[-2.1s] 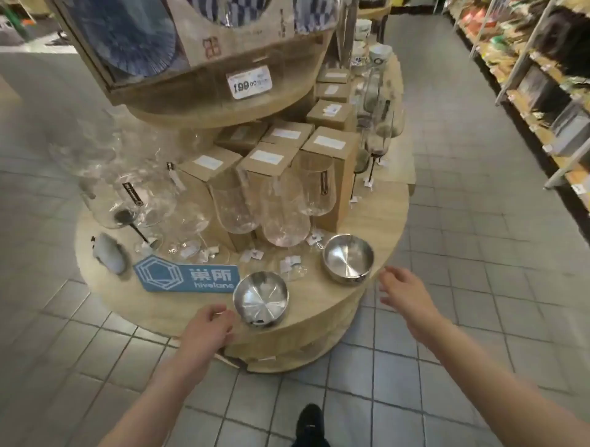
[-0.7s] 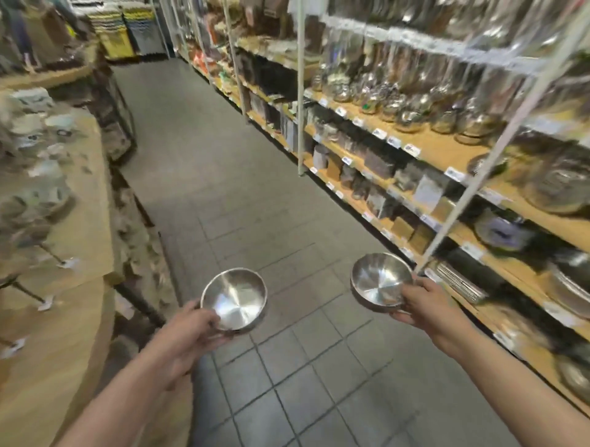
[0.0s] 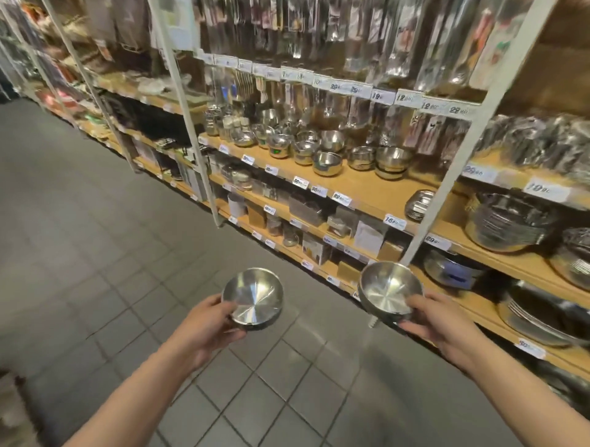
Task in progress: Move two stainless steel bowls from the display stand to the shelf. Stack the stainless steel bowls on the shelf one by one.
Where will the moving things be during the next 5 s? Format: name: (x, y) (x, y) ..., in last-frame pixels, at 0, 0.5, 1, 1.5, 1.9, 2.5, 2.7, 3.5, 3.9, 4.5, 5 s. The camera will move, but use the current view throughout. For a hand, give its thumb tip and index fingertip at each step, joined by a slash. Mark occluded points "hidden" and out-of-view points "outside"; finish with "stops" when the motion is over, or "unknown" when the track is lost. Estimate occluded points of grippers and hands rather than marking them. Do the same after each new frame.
small brushed steel bowl: (253, 298) (304, 201) (325, 166) (353, 168) (365, 175) (370, 187) (371, 187) (370, 182) (370, 183) (373, 182) hidden
small brushed steel bowl: (390, 290) (382, 208) (382, 169) (388, 168) (389, 172) (382, 174) (383, 175) (379, 177) (379, 178) (382, 177) (377, 175)
left hand: (237, 309)/(244, 301) (292, 204)/(296, 203) (315, 167)/(316, 170) (347, 168)/(346, 170) (360, 176)/(362, 177) (363, 182)/(364, 187) (362, 181)/(364, 185) (370, 172)/(375, 172) (370, 173)/(375, 174) (374, 173)/(376, 174) (327, 145)/(329, 148)
right hand: (404, 301)/(404, 297) (390, 218)/(390, 219) (387, 176)/(390, 175) (390, 175)/(393, 175) (394, 175)/(394, 179) (390, 178)/(388, 179) (389, 179)/(388, 179) (388, 182)/(388, 182) (389, 182)/(386, 182) (392, 180)/(388, 183) (371, 151)/(366, 150)

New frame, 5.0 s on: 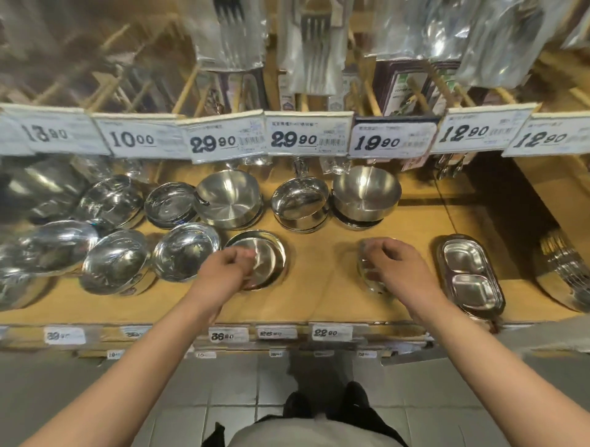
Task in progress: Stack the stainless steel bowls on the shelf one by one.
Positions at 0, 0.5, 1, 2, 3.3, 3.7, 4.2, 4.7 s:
small brushed steel bowl: hidden hidden hidden hidden (388, 288) (388, 288) (388, 288) (401, 290)
small brushed steel bowl: (373, 267) (373, 267) (373, 267) (373, 267) (373, 267) (373, 267) (373, 267) (405, 281)
small brushed steel bowl: (257, 259) (257, 259) (250, 262) (361, 252) (390, 253) (391, 255) (393, 255) (407, 257)
left hand: (251, 257)/(259, 259) (164, 308)/(170, 303) (157, 316)/(164, 311) (289, 256)/(299, 260) (366, 251)/(368, 250) (365, 245)/(374, 250) (365, 242)/(370, 250) (382, 243)/(386, 255)
right hand: (369, 245)/(358, 251) (263, 247)/(269, 248) (268, 252)/(271, 248) (388, 246)/(375, 236) (411, 252)/(410, 248) (412, 252)/(409, 249) (413, 249)/(410, 244) (426, 255)/(417, 253)

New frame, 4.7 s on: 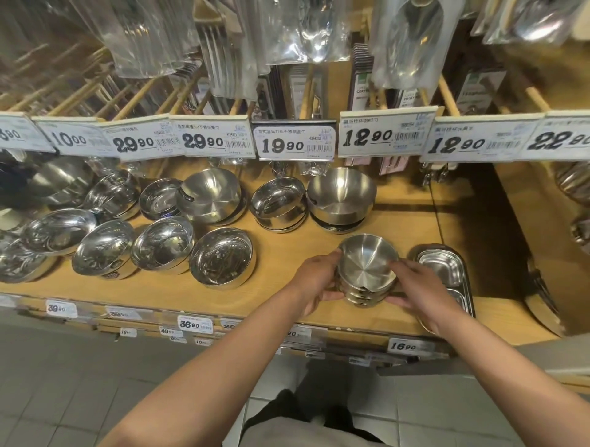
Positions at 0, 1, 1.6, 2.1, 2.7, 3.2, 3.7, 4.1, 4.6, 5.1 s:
polished straight-sided steel bowl: (223, 257) (224, 258) (270, 273) (275, 265) (271, 270) (261, 266) stops
polished wide-rimmed steel bowl: (22, 261) (22, 261) (22, 261) (22, 261) (22, 261) (22, 261) (22, 261) (22, 261) outside (7, 263)
left hand: (340, 247)/(347, 259) (189, 277)/(193, 275) (237, 267)/(242, 259) (252, 275)/(252, 269) (245, 285)/(247, 280) (145, 275)/(149, 270) (33, 301)/(38, 294) (14, 279)/(19, 275) (15, 266)/(16, 267) (29, 284)/(22, 289)
right hand: (387, 262)/(384, 260) (240, 259)/(256, 248) (273, 276)/(284, 262) (286, 274)/(292, 265) (284, 284)/(289, 275) (237, 253)/(241, 244) (136, 255)/(139, 248) (92, 247)/(102, 245) (135, 225)/(136, 224) (139, 237)/(127, 238)

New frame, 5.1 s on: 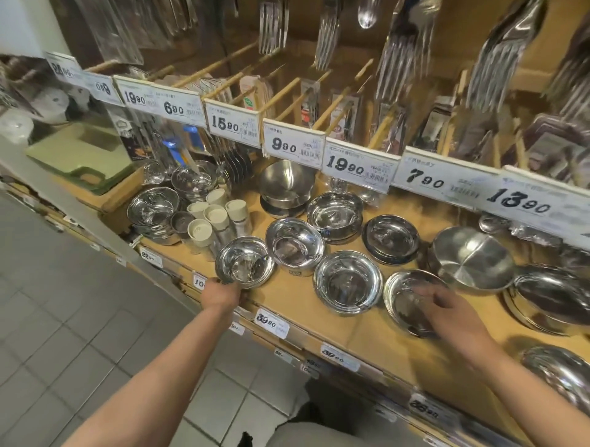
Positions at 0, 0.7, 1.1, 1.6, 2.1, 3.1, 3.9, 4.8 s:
polished wide-rimmed steel bowl: (244, 262) (226, 255) (190, 232) (158, 217) (158, 217) (158, 217) (158, 239) hidden
polished wide-rimmed steel bowl: (295, 243) (295, 243) (295, 243) (294, 244) (266, 242) (244, 256) (243, 260) (239, 259)
left hand: (245, 284)/(232, 284) (232, 285)/(228, 286) (221, 268)/(216, 263) (218, 266)/(215, 264) (240, 253)/(239, 256) (208, 261)/(212, 266) (218, 264)/(223, 263) (223, 268)/(226, 265)
right hand: (417, 296)/(410, 294) (331, 245)/(323, 247) (301, 251)/(303, 247) (291, 265)/(297, 268) (272, 263)/(284, 258) (265, 275)/(264, 276) (253, 284)/(258, 280) (267, 270)/(270, 277)

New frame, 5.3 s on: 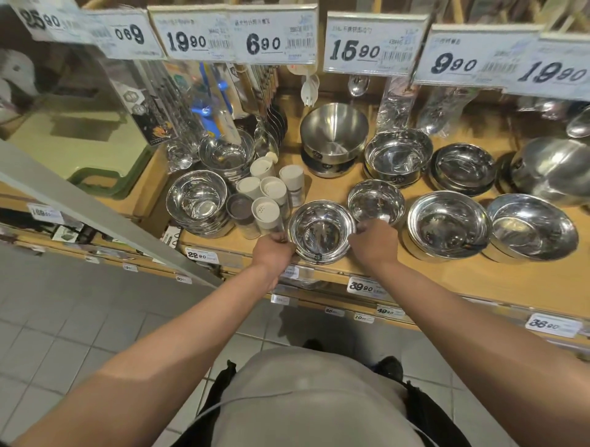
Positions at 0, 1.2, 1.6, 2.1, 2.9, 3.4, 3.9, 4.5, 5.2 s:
polished wide-rimmed steel bowl: (321, 231) (330, 233) (330, 233) (330, 233) (330, 233) (330, 233) (330, 233) (330, 233) (326, 249)
polished straight-sided steel bowl: (375, 204) (375, 204) (376, 203) (375, 195) (546, 252) (505, 209) (444, 217) stops
polished wide-rimmed steel bowl: (448, 224) (448, 224) (448, 224) (448, 224) (450, 222) (417, 201) (332, 216) (327, 228) (326, 227)
left hand: (295, 247)/(299, 240) (287, 249)/(288, 246) (285, 241)/(285, 237) (319, 228)/(322, 221) (424, 241)/(423, 232) (397, 214)/(392, 211) (311, 233)/(309, 225) (295, 229)/(298, 228) (297, 238)/(299, 227)
right hand: (357, 236)/(356, 233) (374, 229)/(371, 236) (376, 222)/(374, 228) (382, 217)/(377, 220) (552, 279)/(541, 282) (518, 237)/(510, 234) (461, 229)/(460, 234) (386, 209)/(382, 206) (353, 234)/(353, 237)

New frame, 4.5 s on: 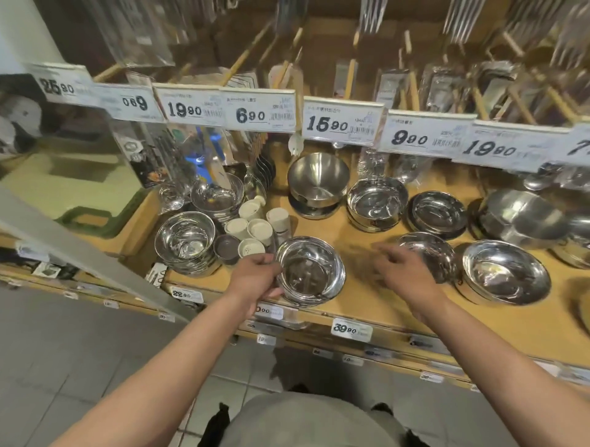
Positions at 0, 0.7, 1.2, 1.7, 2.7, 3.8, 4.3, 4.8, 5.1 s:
polished wide-rimmed steel bowl: (311, 290) (309, 290) (332, 282) (331, 277) hidden hidden hidden hidden hidden
polished straight-sided steel bowl: (427, 257) (427, 257) (427, 257) (427, 257) (425, 259) (414, 271) (413, 270) (408, 274) (408, 274)
polished wide-rimmed steel bowl: (310, 269) (309, 268) (332, 262) (331, 257) stops
polished steel bowl: (421, 279) (421, 279) (421, 279) (421, 279) (422, 281) (411, 295) (411, 294) (406, 297) (406, 298)
left hand: (280, 270)/(282, 269) (281, 279)/(284, 268) (308, 272)/(312, 278) (303, 265)/(306, 264) (417, 268)/(406, 267) (391, 265)/(382, 252) (390, 261)/(382, 262) (379, 263)/(379, 273) (377, 263)/(382, 274)
right hand: (364, 253)/(360, 250) (335, 275)/(335, 278) (354, 265)/(356, 274) (357, 264)/(359, 269) (446, 265)/(449, 265) (444, 286)/(453, 294) (442, 283)/(450, 298) (434, 293)/(431, 298) (431, 291)/(428, 293)

